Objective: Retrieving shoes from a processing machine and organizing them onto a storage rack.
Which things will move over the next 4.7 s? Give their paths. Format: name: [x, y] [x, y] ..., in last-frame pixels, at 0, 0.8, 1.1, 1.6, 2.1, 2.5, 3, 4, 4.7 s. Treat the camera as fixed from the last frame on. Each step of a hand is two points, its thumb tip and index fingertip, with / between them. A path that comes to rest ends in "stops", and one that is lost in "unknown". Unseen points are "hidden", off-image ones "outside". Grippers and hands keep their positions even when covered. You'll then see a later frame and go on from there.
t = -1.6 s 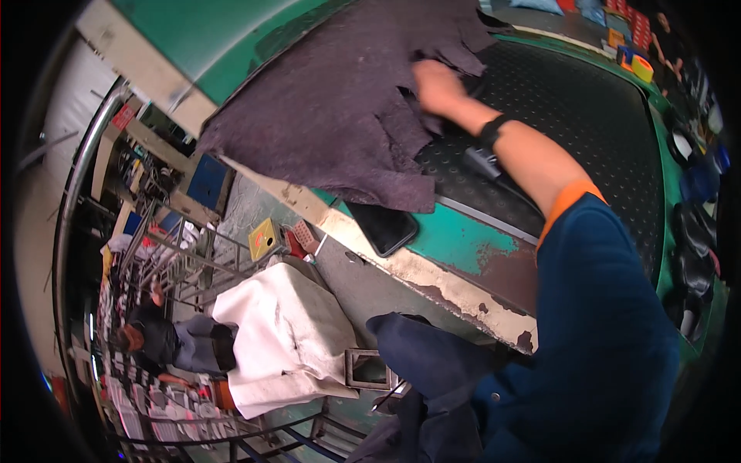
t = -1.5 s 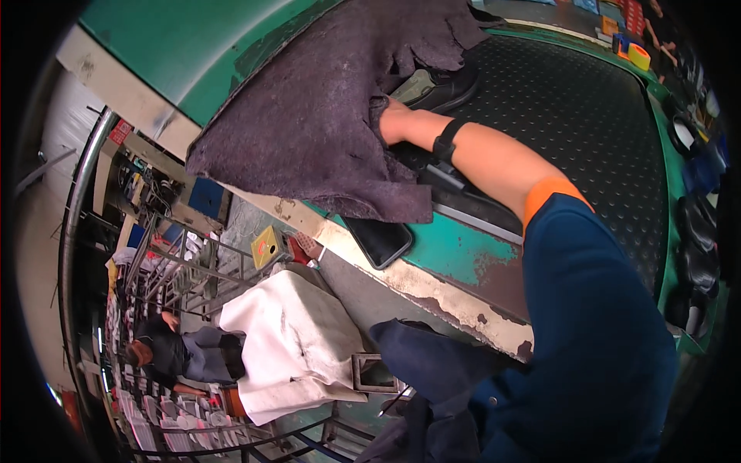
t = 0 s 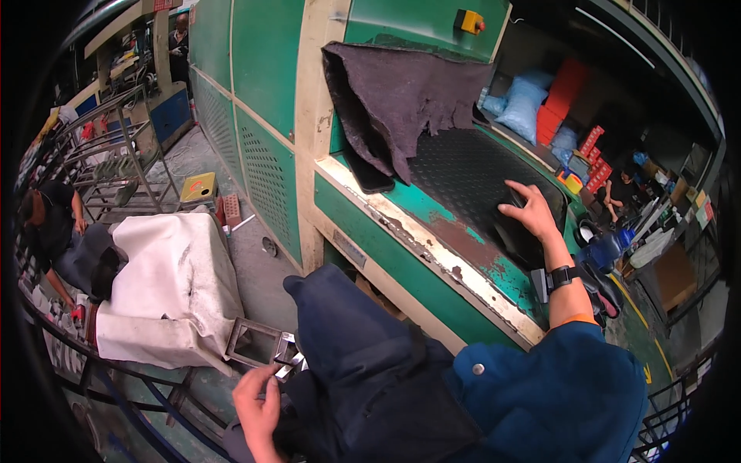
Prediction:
black leather shoe: [520, 235] [317, 368] [317, 382] [320, 381] [321, 381] [316, 388] [323, 399] [302, 377] outside
left hand: [271, 381]/[274, 371] [293, 373]/[291, 362] [295, 386]/[290, 381] [280, 354]/[280, 352] [281, 358]/[279, 352] [250, 354]/[262, 350] [263, 366]/[276, 355] [297, 398]/[282, 382] outside/[211, 457]
right hand: [502, 208]/[509, 180] [283, 309]/[282, 320] [279, 323]/[280, 334] [281, 326]/[283, 339] [284, 328]/[283, 340] [265, 347]/[266, 358] [271, 366]/[272, 372] [257, 308]/[247, 323] [207, 287]/[192, 300]

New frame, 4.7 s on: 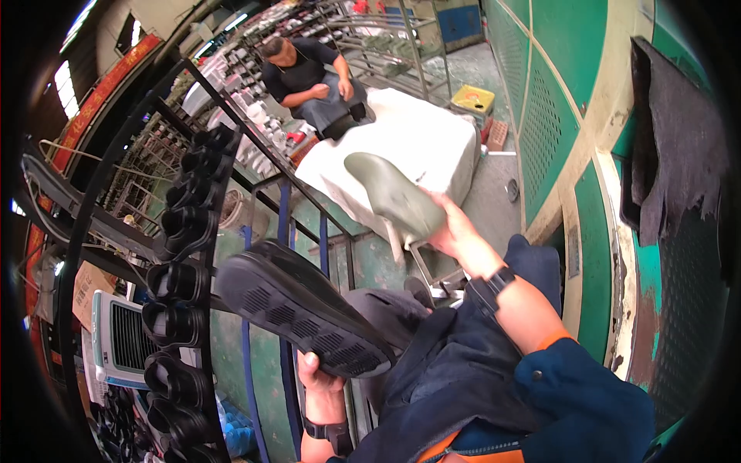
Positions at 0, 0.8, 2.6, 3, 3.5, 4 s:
black leather shoe: [303, 308] [370, 270] hidden hidden hidden hidden
grey-green shoe last: [394, 197] [324, 189] hidden hidden hidden hidden
ragged purple-grey leather flap: [675, 145] [675, 145] [702, 153] [664, 131] [654, 115] [674, 140]
left hand: [315, 360]/[316, 308] [411, 331]/[404, 318] [381, 297]/[377, 290] [378, 291]/[371, 285] [386, 286]/[380, 280] [384, 294]/[382, 287]
right hand: [438, 191]/[416, 191] [423, 280]/[400, 247] [644, 147]/[632, 144] [699, 187]/[699, 188] [658, 153]/[662, 151] [672, 217]/[686, 216]

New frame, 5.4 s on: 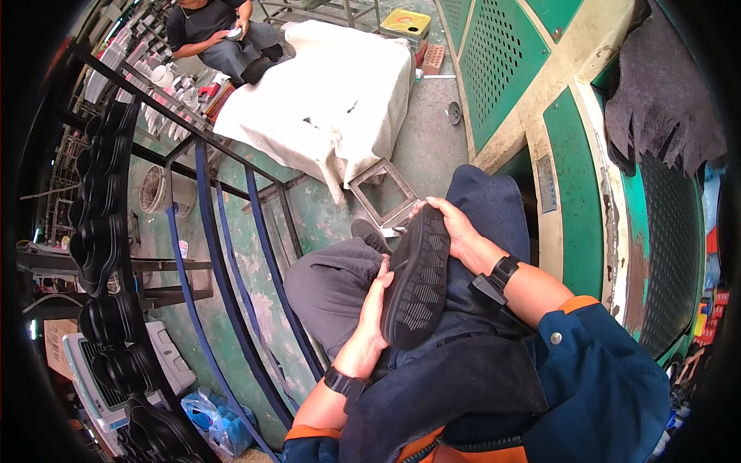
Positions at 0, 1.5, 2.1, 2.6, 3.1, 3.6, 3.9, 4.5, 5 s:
black leather shoe: [417, 278] [407, 285] [406, 304] [403, 288] [404, 301] [255, 323] [257, 354] [289, 429] outside
grey-green shoe last: hidden hidden hidden hidden hidden [319, 171] [305, 104] stops
left hand: [394, 276]/[392, 259] [369, 203]/[388, 204] [390, 228]/[410, 226] [382, 262]/[400, 256] [394, 324]/[385, 282] [263, 363]/[273, 309] [320, 364]/[228, 337] [308, 391]/[310, 366] [290, 404]/[292, 389]
right hand: [431, 198]/[421, 208] [397, 216]/[390, 228] [401, 232]/[393, 243] [407, 184]/[395, 201] [402, 189]/[390, 193] [387, 174]/[358, 167] [338, 249]/[321, 276] [368, 304]/[327, 293] [369, 277]/[348, 281]

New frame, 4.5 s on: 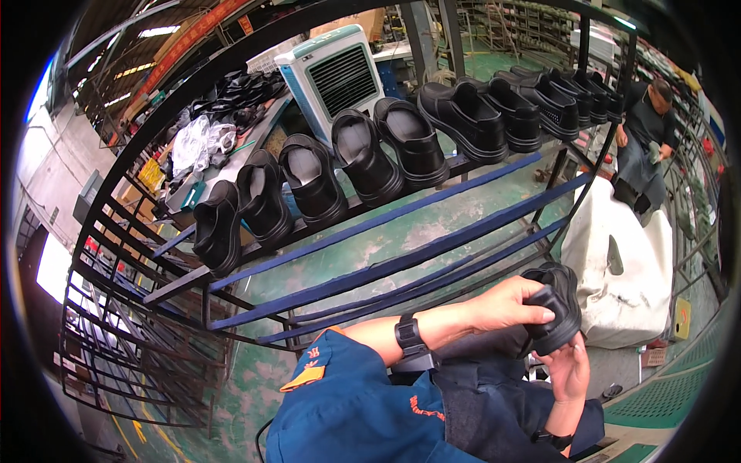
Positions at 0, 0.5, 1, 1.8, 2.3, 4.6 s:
black leather shoe: [552, 307] [534, 314] [525, 289] [572, 161] [580, 162] [580, 162]
left hand: [551, 317]/[558, 315] [532, 302]/[531, 302] [535, 303]/[538, 297] [584, 179]/[582, 161] [560, 334]/[568, 327] [588, 387]/[603, 389]
right hand: [577, 347]/[565, 317] [577, 344]/[565, 330] [575, 343]/[563, 333] [580, 359]/[573, 352] [600, 323]/[592, 317] unknown

